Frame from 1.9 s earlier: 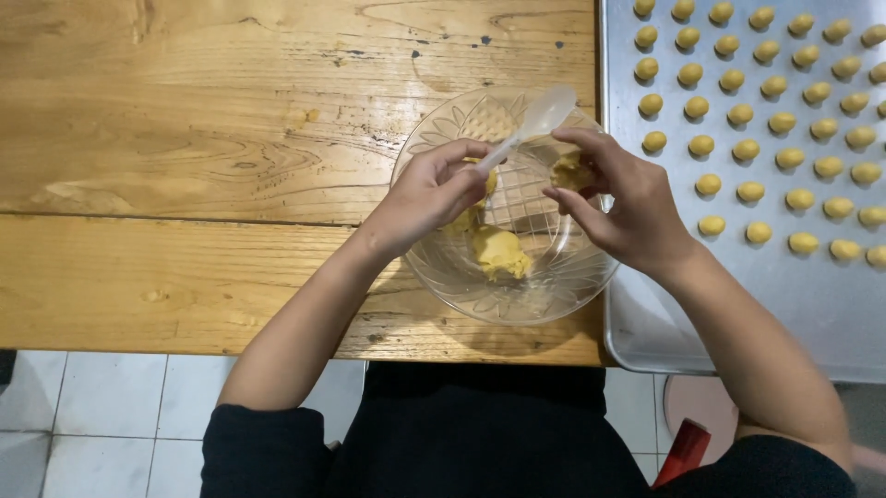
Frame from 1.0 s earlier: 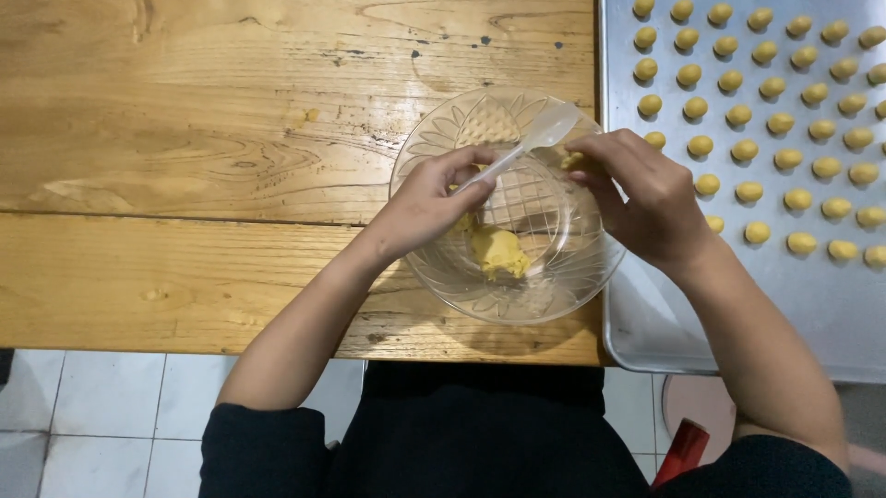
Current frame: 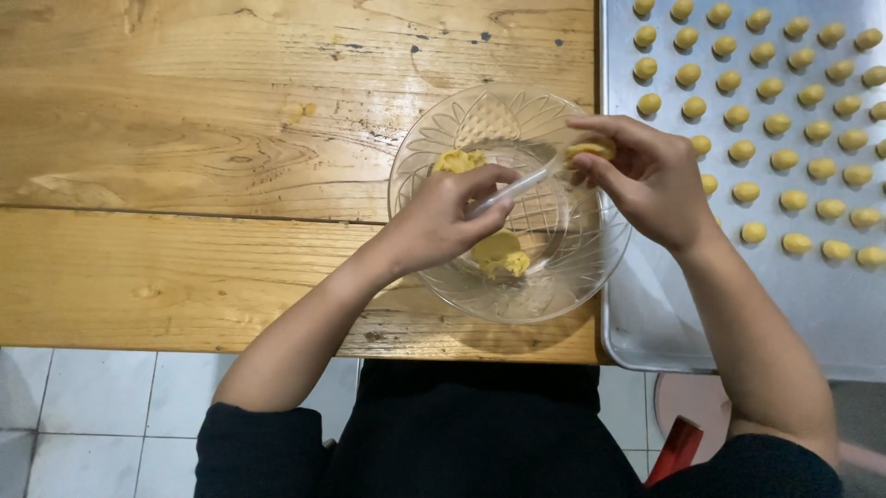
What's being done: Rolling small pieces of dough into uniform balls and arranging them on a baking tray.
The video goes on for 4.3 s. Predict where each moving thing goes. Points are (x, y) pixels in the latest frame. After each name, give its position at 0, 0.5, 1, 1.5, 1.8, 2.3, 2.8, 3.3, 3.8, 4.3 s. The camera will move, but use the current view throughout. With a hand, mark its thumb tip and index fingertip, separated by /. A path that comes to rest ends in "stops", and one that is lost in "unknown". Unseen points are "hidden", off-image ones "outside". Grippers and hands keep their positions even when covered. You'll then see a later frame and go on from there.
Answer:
translucent white plastic spoon: (532, 178) (538, 186) (535, 179) (536, 167) (529, 156) (527, 157) (534, 164) (539, 158) (543, 180) (502, 153)
small yellow dough piece: (588, 151) (587, 157) (583, 148) (584, 136) (574, 119) (573, 118) (579, 126) (583, 122) (583, 146) (615, 118)
left hand: (506, 211)/(523, 190) (513, 222)/(531, 196) (509, 214)/(524, 189) (511, 202)/(526, 178) (508, 185)/(521, 159) (510, 185)/(523, 167) (512, 202)/(528, 177) (504, 186)/(530, 166) (525, 227)/(534, 197) (479, 194)/(485, 171)
right hand: (573, 161)/(570, 121) (580, 160)/(573, 145) (612, 132)/(585, 115) (632, 111)/(609, 110) (603, 138)/(607, 96) (600, 146)/(607, 109) (591, 144)/(613, 102) (585, 147)/(596, 120) (559, 162)/(591, 115) (606, 131)/(611, 88)

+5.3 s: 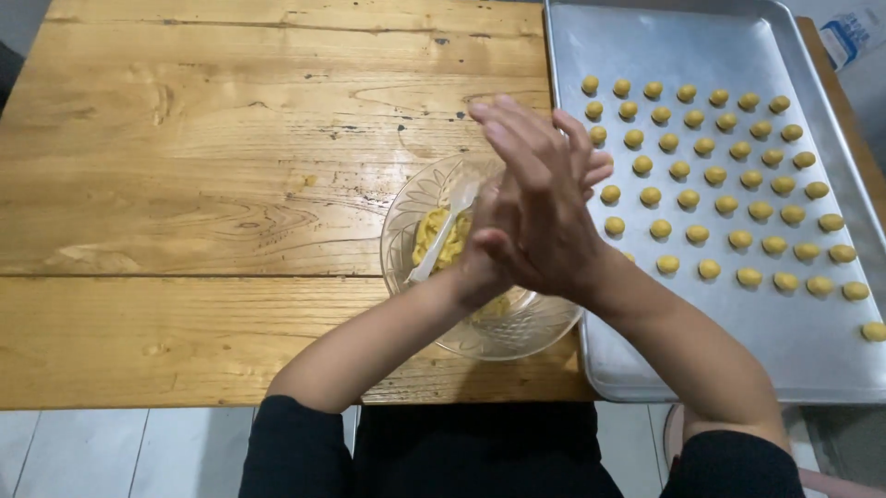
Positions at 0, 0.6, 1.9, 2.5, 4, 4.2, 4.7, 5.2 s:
left hand: (520, 148)/(546, 144) (501, 132)/(584, 117) (513, 157)/(606, 160) (489, 138)/(578, 118) (543, 174)/(599, 147) (547, 197)/(609, 179) (518, 144)/(564, 137) (550, 142)/(588, 127)
right hand: (486, 239)/(497, 132) (467, 291)/(435, 165) (457, 324)/(400, 213) (472, 301)/(425, 186) (464, 312)/(419, 203) (485, 267)/(453, 156) (502, 235)/(498, 168) (529, 202)/(528, 180)

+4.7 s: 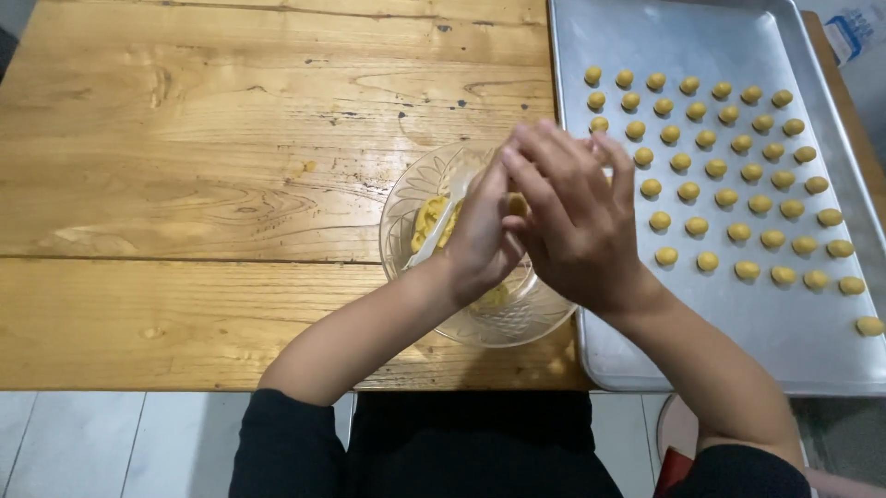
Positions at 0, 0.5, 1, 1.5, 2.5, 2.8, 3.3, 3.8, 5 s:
small yellow dough piece: (516, 205) (532, 192) (577, 174) (583, 194) (569, 204) (563, 198) (591, 225) outside (833, 310)
left hand: (522, 133)/(567, 126) (555, 130)/(592, 117) (576, 188)/(603, 163) (576, 201)/(597, 182) (573, 198)/(604, 167) (577, 201)/(599, 169) (588, 233)/(615, 181) (640, 303)/(684, 194) (637, 292)/(652, 208)
right hand: (504, 223)/(502, 156) (531, 191)/(531, 169) (553, 184)/(591, 143) (549, 191)/(583, 163) (550, 195)/(573, 174) (552, 192)/(575, 177) (586, 268)/(585, 186) (858, 315)/(884, 279) (814, 313)/(828, 305)

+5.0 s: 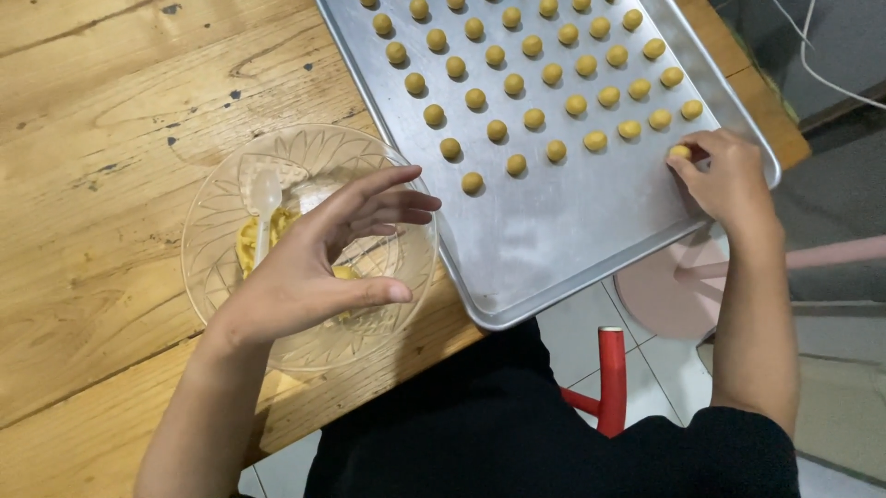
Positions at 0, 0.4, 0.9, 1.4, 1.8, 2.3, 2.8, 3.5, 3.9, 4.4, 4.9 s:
translucent white plastic spoon: (263, 230) (253, 222) (243, 214) (229, 214) (258, 210) (263, 197) (262, 197) (271, 200) (270, 198) (245, 191) (248, 196)
small yellow dough piece: (680, 155) (632, 189) stops
yellow dough lump: (346, 284) (346, 284) (327, 276) (324, 264) (311, 263) (305, 267) (260, 297) stops
left hand: (411, 297)/(419, 170) (282, 242)/(269, 219) (257, 263)/(226, 236) (237, 263)/(222, 229) (272, 261)/(263, 214) (273, 249)/(265, 204) (299, 254)/(275, 209) (296, 246)/(283, 209) (294, 242)/(292, 207) (268, 229)/(268, 194) (268, 231)/(269, 198)
right hand: (671, 159)/(681, 144) (610, 143)/(604, 107) (342, 311)/(311, 259) (353, 250)/(335, 244) (354, 255)/(331, 248) (343, 250)/(341, 247) (328, 213)/(312, 196) (368, 206)/(344, 208) (371, 200)/(339, 209) (337, 197)/(308, 183) (334, 206)/(310, 192)

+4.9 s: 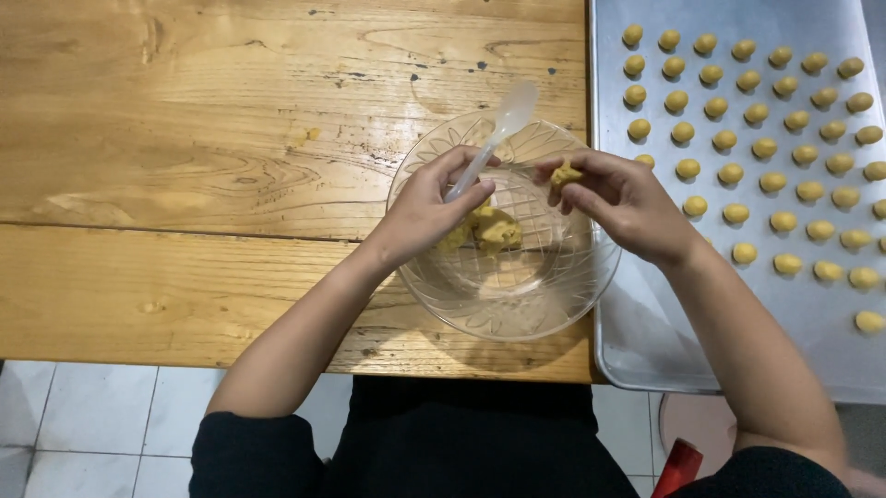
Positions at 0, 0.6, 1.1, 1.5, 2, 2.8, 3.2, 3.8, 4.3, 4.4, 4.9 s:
translucent white plastic spoon: (489, 148) (490, 151) (492, 155) (494, 156) (493, 154) (514, 185) (519, 205) (527, 212) stops
small yellow dough piece: (563, 176) (577, 159) (574, 177) (579, 181) (569, 179) (577, 173) (552, 184) (565, 192) (553, 190) (557, 187) (560, 186)
left hand: (496, 185)/(507, 159) (497, 188)/(506, 167) (496, 191)/(507, 171) (497, 192)/(507, 171) (482, 174)/(502, 173) (497, 219)/(507, 199) (505, 228)/(524, 209) (512, 238)/(526, 214) stops
right hand: (559, 193)/(544, 171) (570, 175)/(556, 152) (581, 157)/(560, 161) (557, 186)/(562, 161) (555, 189)/(545, 166) (570, 182)/(562, 143) (556, 187)/(543, 167) (546, 197)/(544, 181) (557, 184)/(548, 169) (561, 180)/(549, 164) (576, 163)/(568, 161)

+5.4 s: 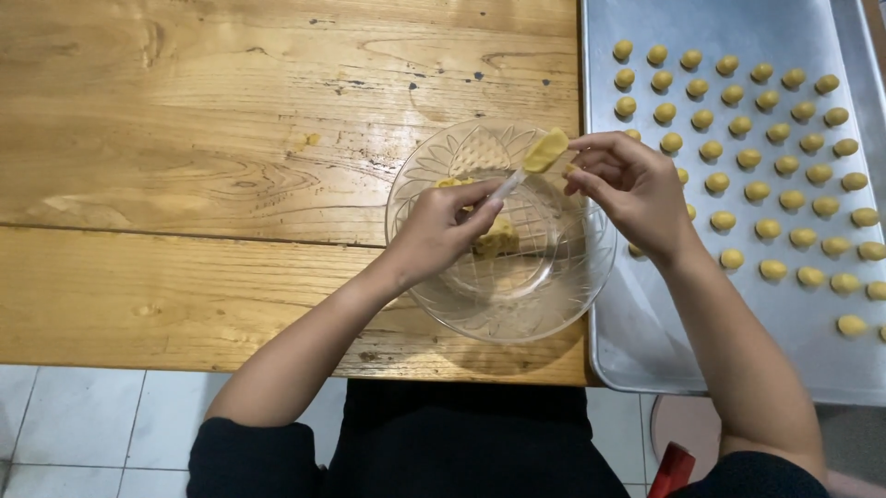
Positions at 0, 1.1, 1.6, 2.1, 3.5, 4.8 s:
translucent white plastic spoon: (512, 181) (464, 197) hidden hidden (454, 210) (454, 210)
small yellow dough piece: (545, 151) (598, 149) hidden hidden hidden hidden
left hand: (501, 208)/(515, 186) (478, 204)/(465, 158) (592, 63)/(620, 45) (461, 44)/outside (554, 162)/(650, 104) (527, 136)/(648, 98)
right hand: (571, 177)/(567, 142) (602, 157)/(614, 96) (554, 148)/(627, 60) (465, 256)/(437, 106) (533, 210)/(481, 97) (516, 286)/(468, 155)

